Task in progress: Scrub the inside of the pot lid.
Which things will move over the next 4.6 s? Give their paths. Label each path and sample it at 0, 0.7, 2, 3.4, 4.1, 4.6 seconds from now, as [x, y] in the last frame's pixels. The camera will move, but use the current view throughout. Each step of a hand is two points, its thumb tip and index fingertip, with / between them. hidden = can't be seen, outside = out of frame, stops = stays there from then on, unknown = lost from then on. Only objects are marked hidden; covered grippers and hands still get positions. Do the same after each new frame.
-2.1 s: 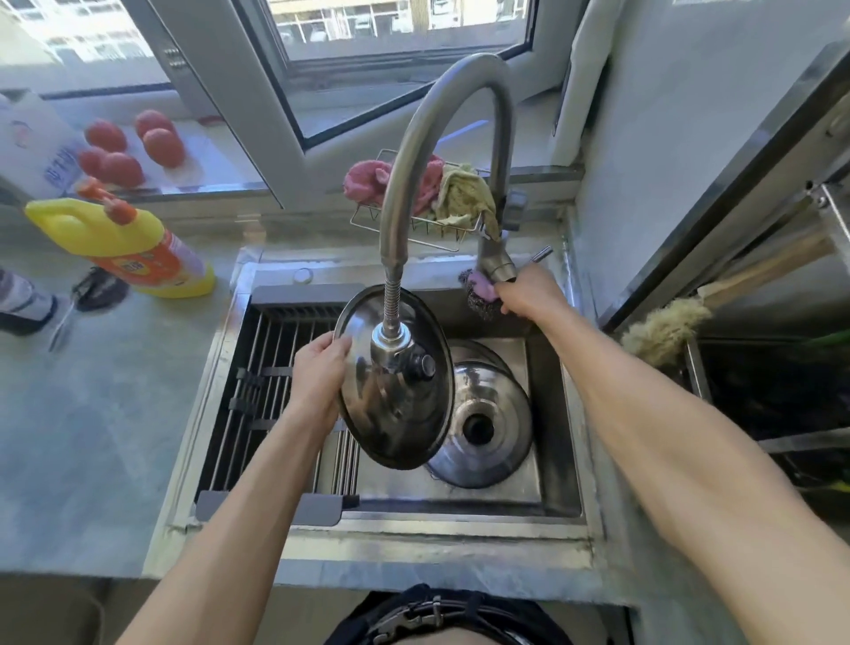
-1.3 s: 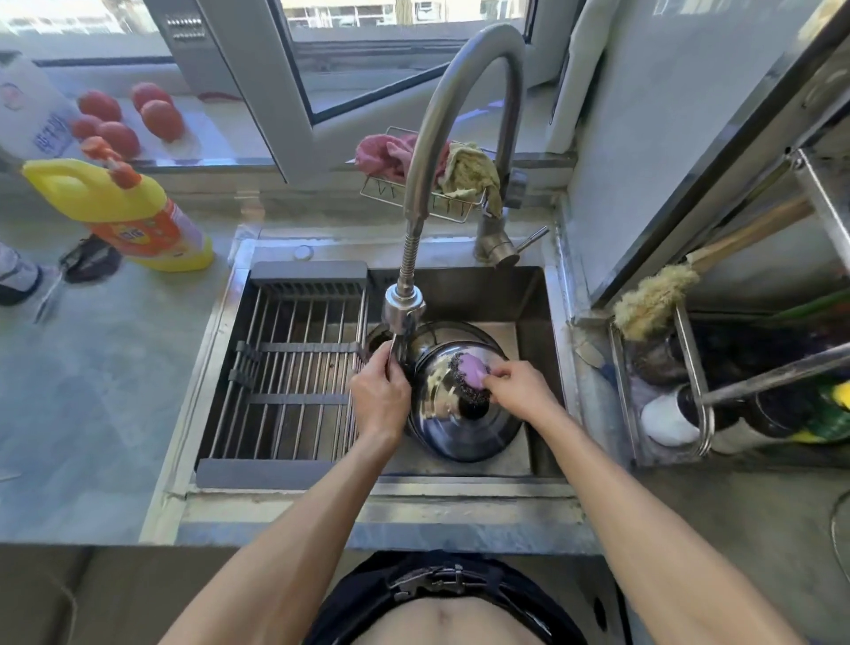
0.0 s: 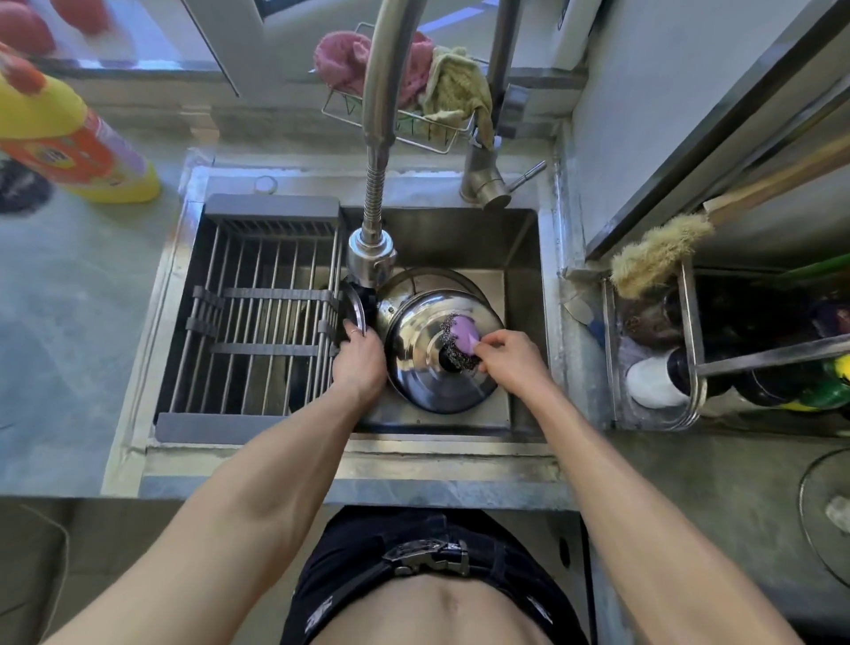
shallow steel pot lid with black knob: [356, 319] [302, 366] stops
purple-handled steel wool brush: [465, 339] [518, 360] [479, 298] [468, 237] [487, 237] [478, 235]
deep domed steel pot lid: [445, 352] [445, 348] [425, 323] [396, 284] [405, 293] [403, 292]
left hand: [360, 349]/[360, 329] [457, 363]/[463, 343] [382, 330]/[376, 316] [335, 316]/[338, 293] [348, 320]/[352, 299] [349, 325]/[352, 302]
right hand: [475, 341]/[472, 349] [526, 363]/[520, 373] [455, 316]/[469, 293] [479, 234]/[505, 233] [517, 203]/[515, 199] [513, 201]/[512, 199]

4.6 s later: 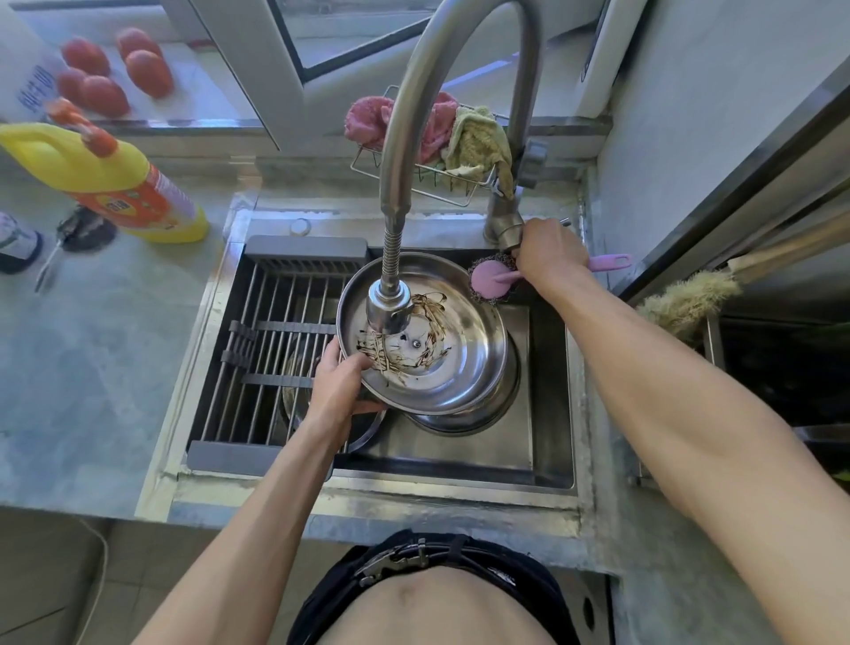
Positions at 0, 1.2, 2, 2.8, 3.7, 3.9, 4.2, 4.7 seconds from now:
purple-handled steel wool brush: [498, 278] [431, 307] [457, 309] [391, 377] [442, 365] [455, 309] [373, 381] [385, 373]
deep domed steel pot lid: [422, 334] [456, 342] [433, 348] [436, 346] [395, 329] [415, 344] [401, 337] [416, 336]
left hand: [369, 366]/[372, 343] [385, 367]/[378, 317] [362, 381]/[364, 331] [367, 383]/[352, 330] [332, 366]/[303, 315] [349, 379]/[327, 320] [336, 377]/[318, 327] [348, 368]/[331, 318]
right hand: [533, 246]/[532, 244] [449, 327]/[434, 311] [482, 325]/[477, 317] [421, 391]/[404, 386] [465, 373]/[465, 376] [476, 322]/[471, 317] [389, 384]/[391, 389] [405, 382]/[395, 377]

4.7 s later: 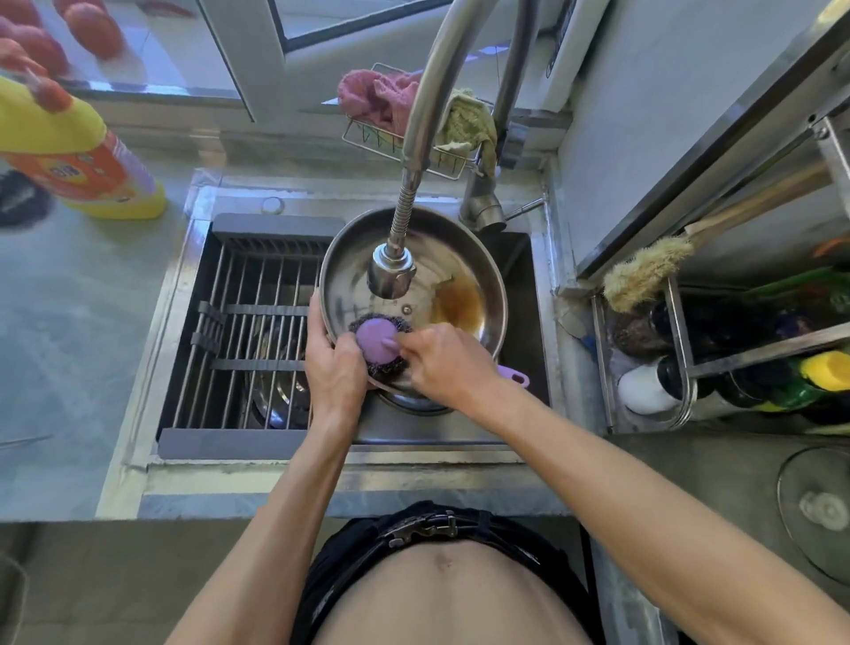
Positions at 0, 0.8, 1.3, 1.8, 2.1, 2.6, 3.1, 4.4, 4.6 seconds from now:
purple-handled steel wool brush: [382, 342] [403, 362] [440, 347] [432, 356] [434, 353] [444, 342] [409, 350] [427, 324] [376, 387]
deep domed steel pot lid: [413, 303] [386, 295] [403, 309] [391, 322] [389, 327] [395, 323] [383, 309] [384, 307] [388, 318]
left hand: [349, 335]/[326, 288] [331, 347]/[331, 325] [333, 337]/[342, 320] [328, 341]/[338, 336] [322, 346]/[333, 335] [334, 338]/[343, 342] [321, 326]/[329, 314] [321, 359]/[285, 283] [328, 368]/[287, 285]
right hand: [404, 348]/[392, 346] [424, 365]/[421, 363] [466, 356]/[457, 347] [453, 364]/[445, 360] [459, 358]/[453, 351] [461, 342]/[456, 333] [426, 373]/[422, 354] [450, 340]/[444, 326] [398, 393]/[396, 382]

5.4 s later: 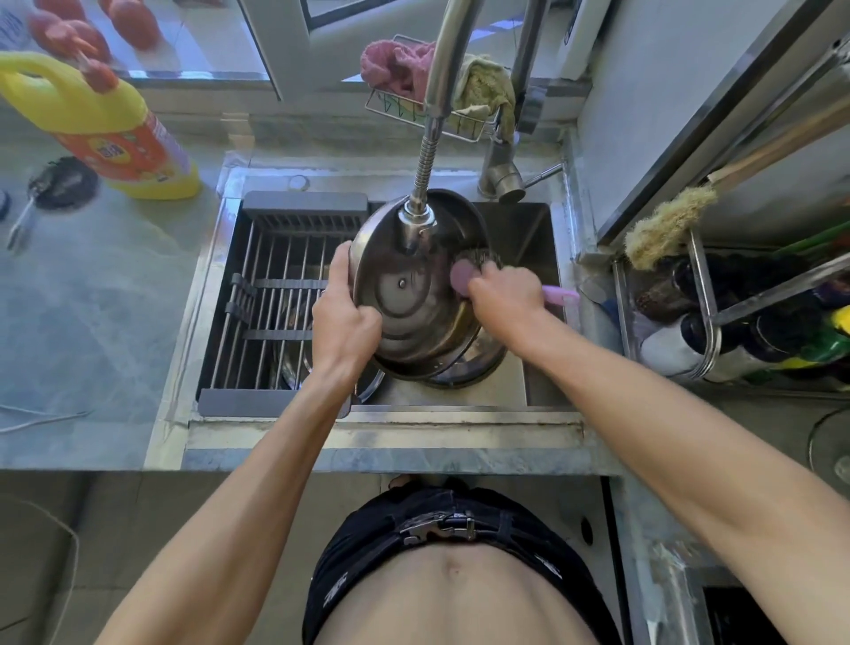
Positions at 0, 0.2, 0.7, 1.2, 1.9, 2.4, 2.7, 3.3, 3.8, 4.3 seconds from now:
purple-handled steel wool brush: [466, 278] [452, 305] [474, 277] [481, 275] [399, 321] [415, 338] [454, 262] [469, 277] [446, 294] [478, 281]
deep domed steel pot lid: [420, 283] [413, 274] [402, 271] [410, 262] [401, 250] [406, 274] [415, 285] [426, 290] [407, 275] [418, 284]
left hand: [360, 319]/[365, 243] [357, 318]/[347, 242] [339, 303]/[349, 273] [394, 320]/[370, 299] [356, 294]/[342, 245] [352, 306]/[352, 267] [362, 318]/[366, 281] [372, 324]/[382, 293] [350, 318]/[360, 286] [364, 270]/[360, 280]
right hand: [485, 285]/[479, 277] [473, 311]/[468, 309] [475, 310]/[498, 291] [474, 315]/[470, 304] [433, 329]/[409, 323] [437, 336]/[433, 334] [474, 269]/[469, 265] [487, 278]/[477, 276] [466, 312]/[464, 305] [492, 316]/[483, 311]

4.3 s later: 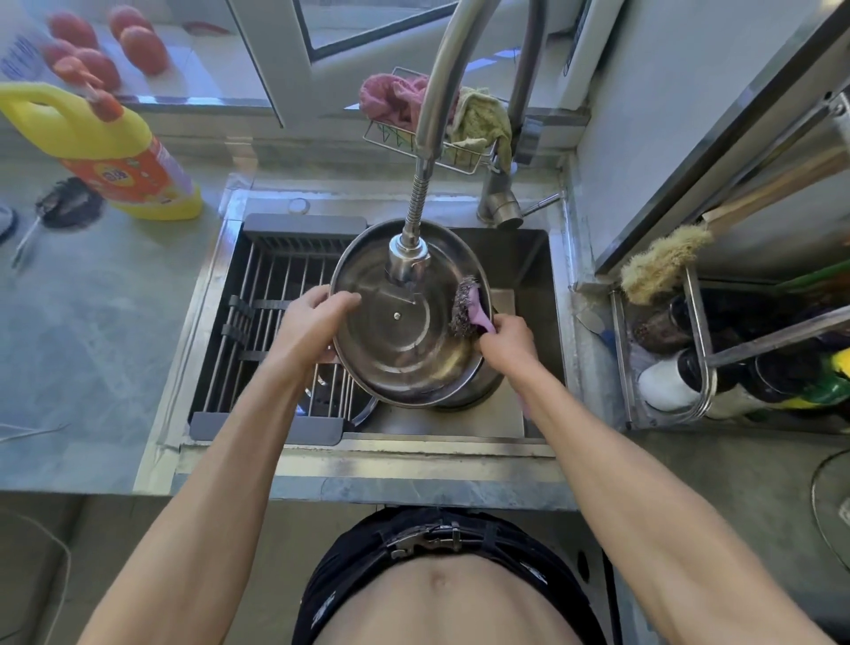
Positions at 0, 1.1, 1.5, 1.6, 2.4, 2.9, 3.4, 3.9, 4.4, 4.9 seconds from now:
purple-handled steel wool brush: [473, 309] [404, 359] [455, 305] [430, 346] [429, 335] [436, 334] [486, 315] [436, 319] [433, 331] [457, 298]
deep domed steel pot lid: [412, 313] [402, 293] [403, 307] [399, 298] [395, 295] [399, 299] [420, 298] [390, 276] [411, 280] [409, 286]
left hand: [357, 300]/[353, 309] [375, 350]/[363, 312] [360, 350]/[359, 305] [362, 351]/[360, 304] [350, 366]/[350, 318] [355, 356]/[354, 315] [358, 296]/[354, 282] [364, 345]/[342, 308] [377, 332]/[359, 284] [379, 344]/[367, 299]
right hand: [486, 344]/[477, 339] [437, 373]/[426, 368] [473, 315]/[470, 306] [454, 350]/[447, 347] [458, 350]/[437, 339] [454, 357]/[446, 327] [483, 353]/[474, 346] [448, 324]/[452, 350] [463, 344]/[453, 336] [481, 312]/[473, 302]

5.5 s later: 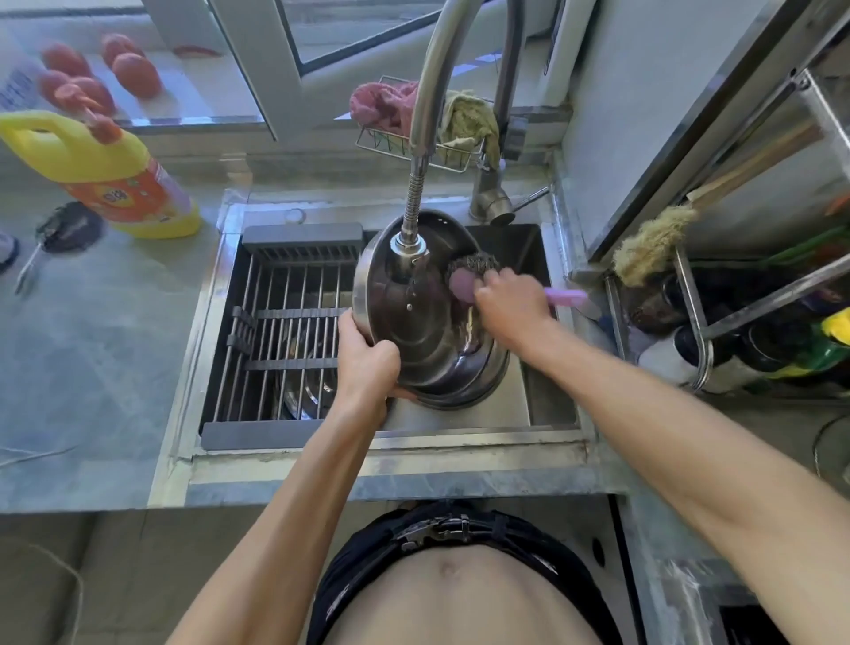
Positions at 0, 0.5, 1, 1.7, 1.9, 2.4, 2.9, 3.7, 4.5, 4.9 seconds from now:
purple-handled steel wool brush: [467, 283] [472, 276] [458, 326] [443, 333] [451, 316] [439, 359] [447, 323] [429, 368] [411, 291] [430, 345]
deep domed steel pot lid: [426, 305] [435, 309] [413, 314] [397, 303] [406, 316] [405, 311] [409, 295] [445, 327] [454, 302] [437, 293]
left hand: [387, 359]/[383, 321] [394, 374]/[393, 334] [369, 352]/[369, 327] [365, 347]/[310, 282] [361, 339]/[332, 272] [361, 339]/[332, 265] [373, 341]/[328, 267] [388, 322]/[377, 308] [381, 302]/[374, 289] [368, 296]/[363, 284]
right hand: [492, 297]/[489, 291] [501, 292]/[496, 291] [475, 338]/[472, 322] [450, 335]/[468, 342] [464, 315]/[462, 318] [457, 346]/[457, 339] [467, 331]/[460, 328] [447, 369]/[464, 384] [438, 298]/[428, 302] [455, 351]/[454, 356]

